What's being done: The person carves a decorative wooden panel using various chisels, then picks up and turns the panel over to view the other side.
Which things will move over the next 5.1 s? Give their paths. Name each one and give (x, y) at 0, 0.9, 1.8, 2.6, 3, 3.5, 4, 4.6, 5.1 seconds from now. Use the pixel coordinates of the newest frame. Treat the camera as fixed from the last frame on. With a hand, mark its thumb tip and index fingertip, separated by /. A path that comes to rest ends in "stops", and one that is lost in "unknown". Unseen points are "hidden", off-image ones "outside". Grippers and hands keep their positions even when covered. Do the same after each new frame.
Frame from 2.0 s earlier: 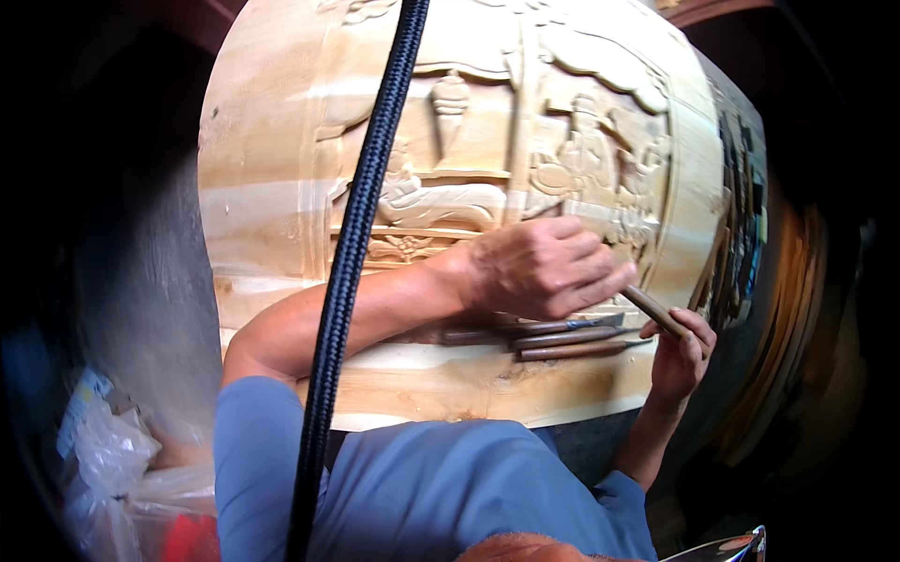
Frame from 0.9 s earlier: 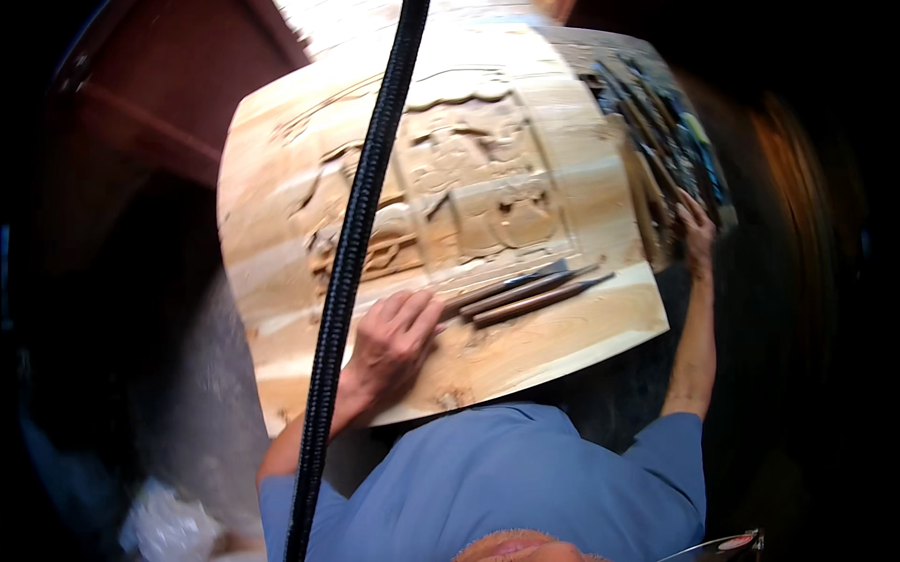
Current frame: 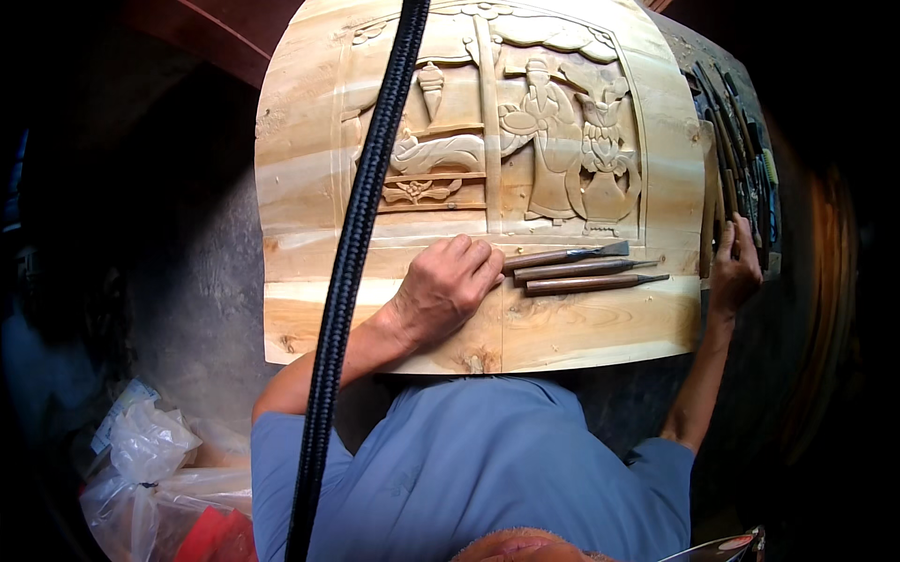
narrow chisel with long brown handle: (593, 284) (593, 284) (572, 253) (356, 186) (364, 176) (359, 170) (361, 168) (369, 159) (360, 169)
left hand: (493, 279)/(496, 259) (488, 277)/(497, 253) (483, 304)/(476, 218) (348, 268)/(367, 198) (335, 248)/(358, 179) (342, 244)/(365, 176) (350, 243)/(370, 174) (356, 248)/(378, 173) (377, 221)/(378, 165)
right hand: (735, 225)/(738, 212) (563, 318)/(562, 291) (586, 277)/(579, 239) (291, 228)/(301, 192) (294, 224)/(321, 199) (286, 224)/(318, 193) (286, 220)/(321, 192) (292, 202)/(324, 185) (285, 227)/(312, 199)

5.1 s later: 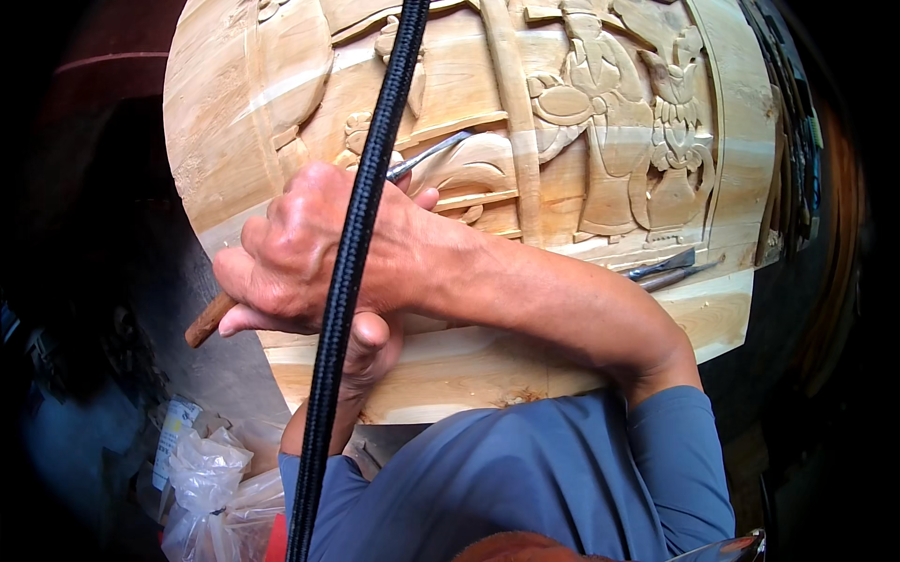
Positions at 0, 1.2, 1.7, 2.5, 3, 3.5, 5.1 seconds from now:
narrow chisel with long brown handle: (323, 225) (335, 214) (321, 221) (334, 206) (327, 220) (341, 199) (338, 206)
left hand: (377, 372)/(350, 200) (363, 333)/(325, 181) (354, 342)/(321, 214) (370, 330)/(337, 201) (379, 336)/(342, 201) (369, 317)/(340, 182) (381, 311)/(352, 168)
right hand: (257, 333)/(276, 274) (262, 300)/(290, 257) (259, 323)/(285, 260) (255, 305)/(291, 244) (251, 320)/(287, 259) (255, 292)/(293, 229) (257, 299)/(293, 238)

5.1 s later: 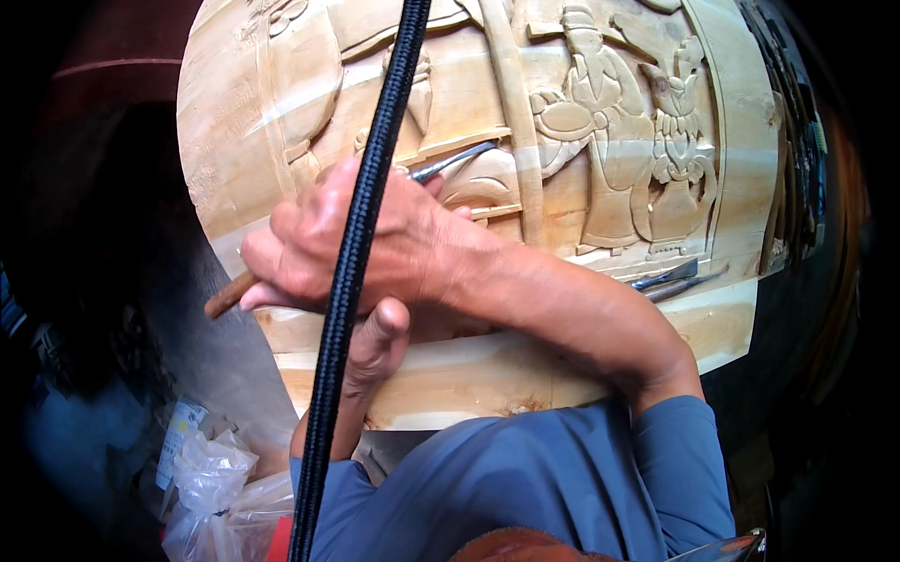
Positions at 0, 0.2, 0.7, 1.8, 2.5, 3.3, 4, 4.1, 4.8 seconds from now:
narrow chisel with long brown handle: (349, 218) (343, 222) (348, 206) (327, 203) (334, 222) (340, 220) (338, 230) stops
left hand: (387, 319)/(363, 181) (391, 322)/(367, 182) (396, 305)/(383, 170) (381, 315)/(381, 177) (378, 336)/(382, 187) (387, 331)/(380, 178) (409, 319)/(382, 182) (409, 318)/(382, 181) (419, 327)/(383, 188)
right hand: (270, 305)/(305, 248) (266, 314)/(302, 255) (264, 286)/(308, 232) (240, 283)/(286, 234) (252, 295)/(284, 254) (257, 316)/(289, 265) (271, 314)/(291, 284) (269, 315)/(288, 288) (276, 326)/(299, 290)

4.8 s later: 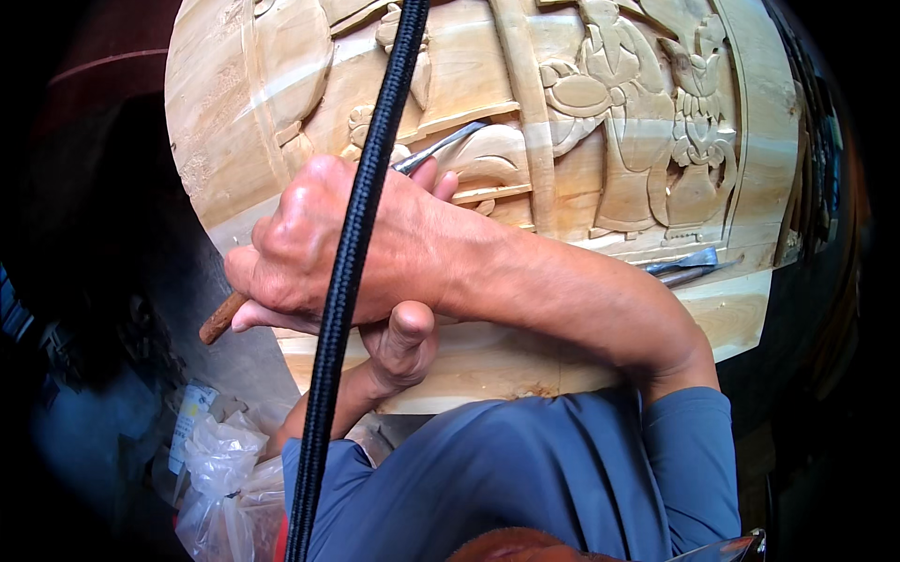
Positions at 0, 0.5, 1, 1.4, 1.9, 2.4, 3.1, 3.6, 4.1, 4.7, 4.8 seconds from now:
narrow chisel with long brown handle: (339, 215) (349, 200) (334, 213) (339, 205) (340, 207) (340, 194) (334, 209) (325, 192) (324, 180) (328, 171) (334, 166)
right hand: (274, 317)/(298, 277) (275, 289)/(298, 252) (268, 316)/(289, 275) (266, 295)/(288, 266) (267, 294)/(288, 250) (259, 287)/(292, 239) (257, 300)/(305, 242) (238, 291)/(288, 227) (235, 270)/(284, 215) (239, 238)/(290, 192) (243, 241)/(294, 196)

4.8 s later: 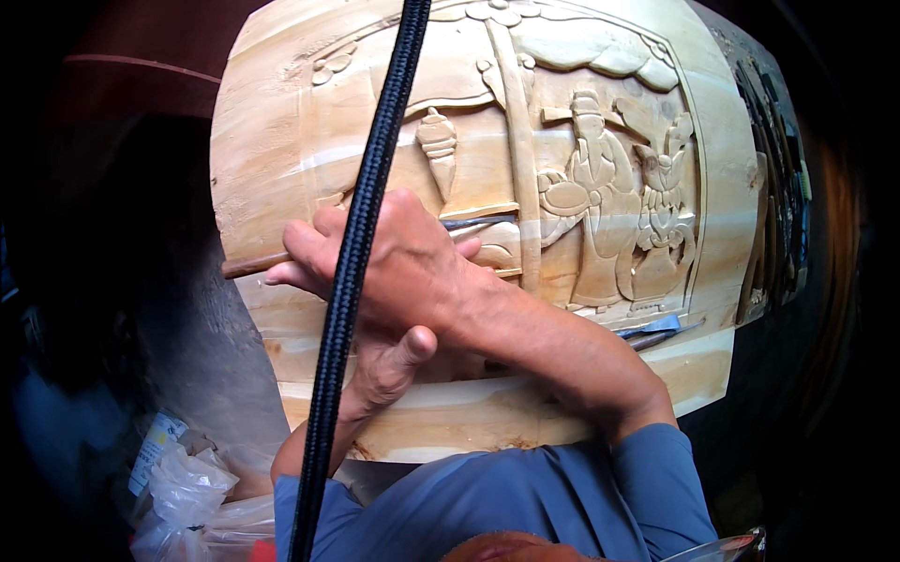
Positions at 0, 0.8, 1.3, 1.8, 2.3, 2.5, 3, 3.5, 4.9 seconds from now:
narrow chisel with long brown handle: (368, 237) (639, 300) (620, 295) (612, 289) (606, 274) (609, 288) (601, 300) (665, 335) (598, 304)
left hand: (426, 356)/(432, 229) (585, 330)/(581, 239) (591, 324)/(575, 224) (587, 310)/(557, 211) (582, 304)/(543, 202) (586, 308)/(553, 211) (584, 312)/(557, 225) (576, 301)/(551, 213) (567, 294)/(546, 216)
right hand: (282, 285)/(331, 256) (785, 351)/(672, 343) (784, 383)/(656, 364) (779, 399)/(647, 350) (708, 285)/(625, 327) (715, 346)/(632, 343) (722, 387)/(628, 364) (791, 503)/(685, 418) (713, 361)/(615, 361)

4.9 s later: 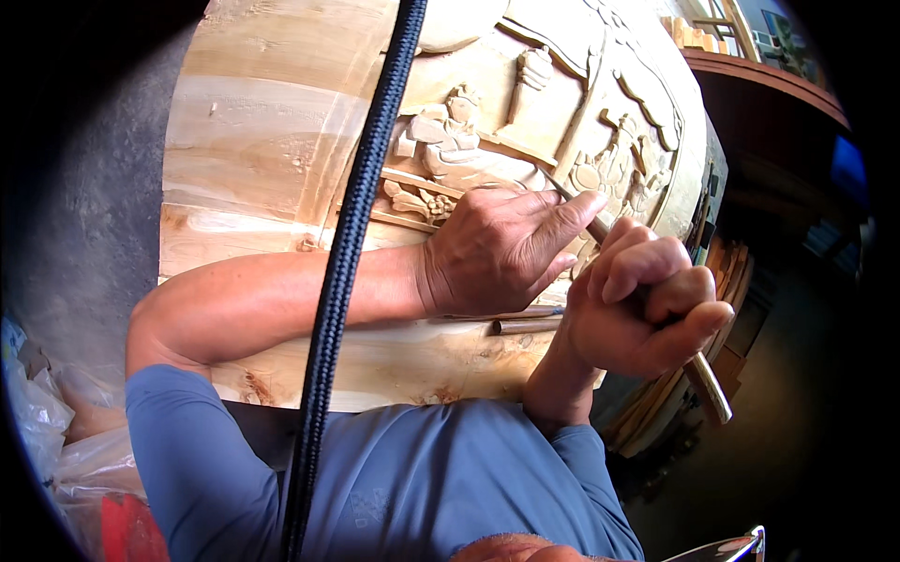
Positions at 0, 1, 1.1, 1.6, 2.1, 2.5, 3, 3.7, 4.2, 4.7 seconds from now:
narrow chisel with long brown handle: (634, 273) (653, 257) (660, 251) (627, 285) (630, 278) (653, 268) (585, 293) (545, 286) (541, 294) (536, 289)
left hand: (560, 258)/(601, 190) (563, 259)/(608, 175) (561, 260)/(604, 175) (561, 264)/(602, 207) (559, 258)/(604, 198) (563, 254)/(604, 181) (556, 260)/(593, 232) (530, 256)/(557, 246) (530, 254)/(549, 250) (519, 248)/(547, 244)
right hand: (737, 320)/(654, 316) (757, 276)/(681, 286) (758, 265)/(685, 280) (717, 360)/(644, 327) (716, 344)/(641, 322) (741, 292)/(665, 293) (605, 389)/(603, 332) (536, 363)/(561, 347) (522, 383)/(552, 356) (521, 369)/(548, 345)

